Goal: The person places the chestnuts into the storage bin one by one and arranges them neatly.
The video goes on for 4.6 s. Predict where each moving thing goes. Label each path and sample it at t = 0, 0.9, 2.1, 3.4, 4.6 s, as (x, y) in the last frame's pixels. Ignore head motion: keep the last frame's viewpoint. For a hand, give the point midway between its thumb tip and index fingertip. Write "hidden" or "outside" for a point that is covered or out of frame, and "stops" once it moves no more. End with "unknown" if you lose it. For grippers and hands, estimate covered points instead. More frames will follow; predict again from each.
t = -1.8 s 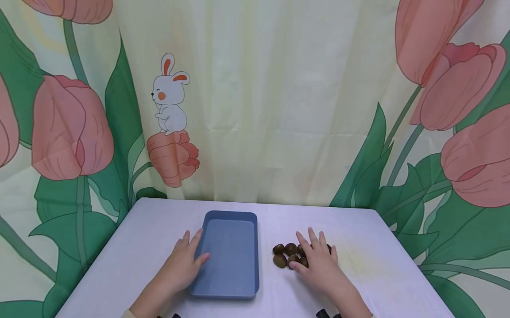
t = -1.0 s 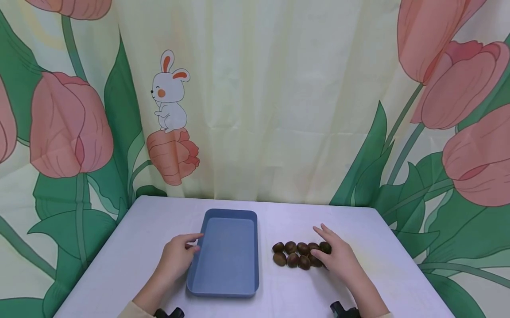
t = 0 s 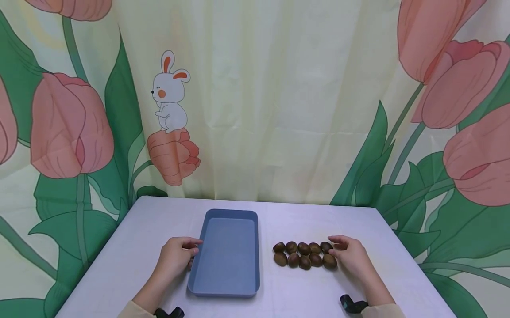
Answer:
dark brown chestnut: (326, 247) (326, 244) (320, 236) (275, 224) (237, 219)
right hand: (333, 246) (329, 244) (323, 236) (277, 223) (238, 218)

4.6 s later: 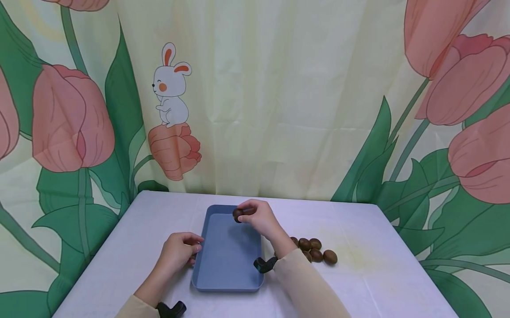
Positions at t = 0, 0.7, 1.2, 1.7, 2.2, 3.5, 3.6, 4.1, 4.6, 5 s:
dark brown chestnut: (238, 215) (227, 219) (222, 223) (217, 221) (212, 223) stops
right hand: (239, 214) (228, 218) (222, 222) (218, 221) (217, 221) (234, 216) (236, 217) (253, 219) (273, 221) (286, 225)

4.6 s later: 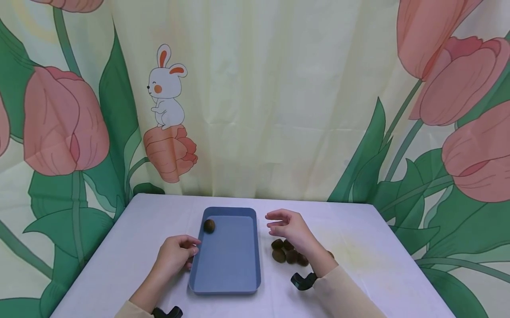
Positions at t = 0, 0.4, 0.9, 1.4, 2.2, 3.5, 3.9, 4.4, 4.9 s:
brown chestnut: (330, 255) (330, 255) (330, 255) (330, 255) (327, 258) (313, 242) (294, 234) (275, 229) (257, 225)
right hand: (270, 223) (283, 226) (303, 232) (321, 237) (330, 252) (314, 241) (296, 234) (277, 226) (258, 224)

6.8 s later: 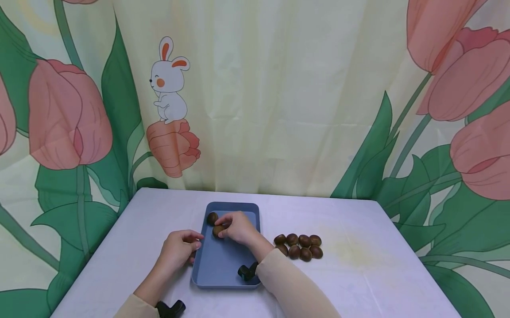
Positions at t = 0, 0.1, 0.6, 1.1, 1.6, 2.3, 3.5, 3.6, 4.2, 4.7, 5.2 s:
right hand: (218, 232) (218, 231) (220, 230) (217, 229) (218, 228) (226, 224) (259, 229) (262, 229) (285, 228) (305, 230) (318, 232)

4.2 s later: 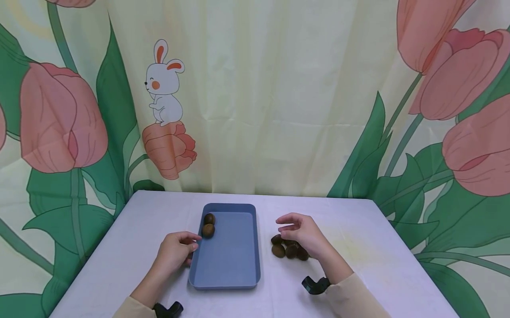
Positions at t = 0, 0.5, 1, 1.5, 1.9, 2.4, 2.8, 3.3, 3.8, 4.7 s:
brown chestnut: (312, 240) (312, 240) (312, 240) (312, 240) (311, 239) (312, 238) (311, 234) (301, 229) (283, 227) (247, 223)
right hand: (282, 228) (302, 230) (314, 231) (317, 237) (314, 238) (316, 238) (315, 235) (304, 230) (286, 226) (250, 224)

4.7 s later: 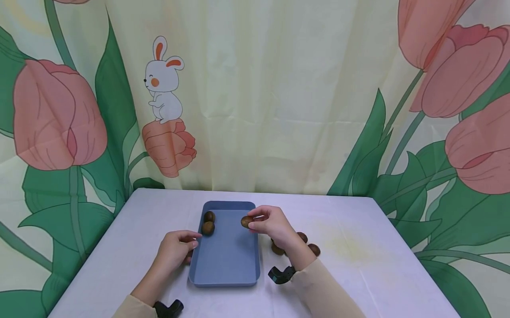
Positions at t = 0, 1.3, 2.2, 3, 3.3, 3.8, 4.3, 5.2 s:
brown chestnut: (247, 222) (220, 239) (215, 240) (212, 242) (208, 241) stops
right hand: (250, 222) (221, 239) (218, 241) (218, 242) (215, 241) (215, 240) (223, 235) (255, 231)

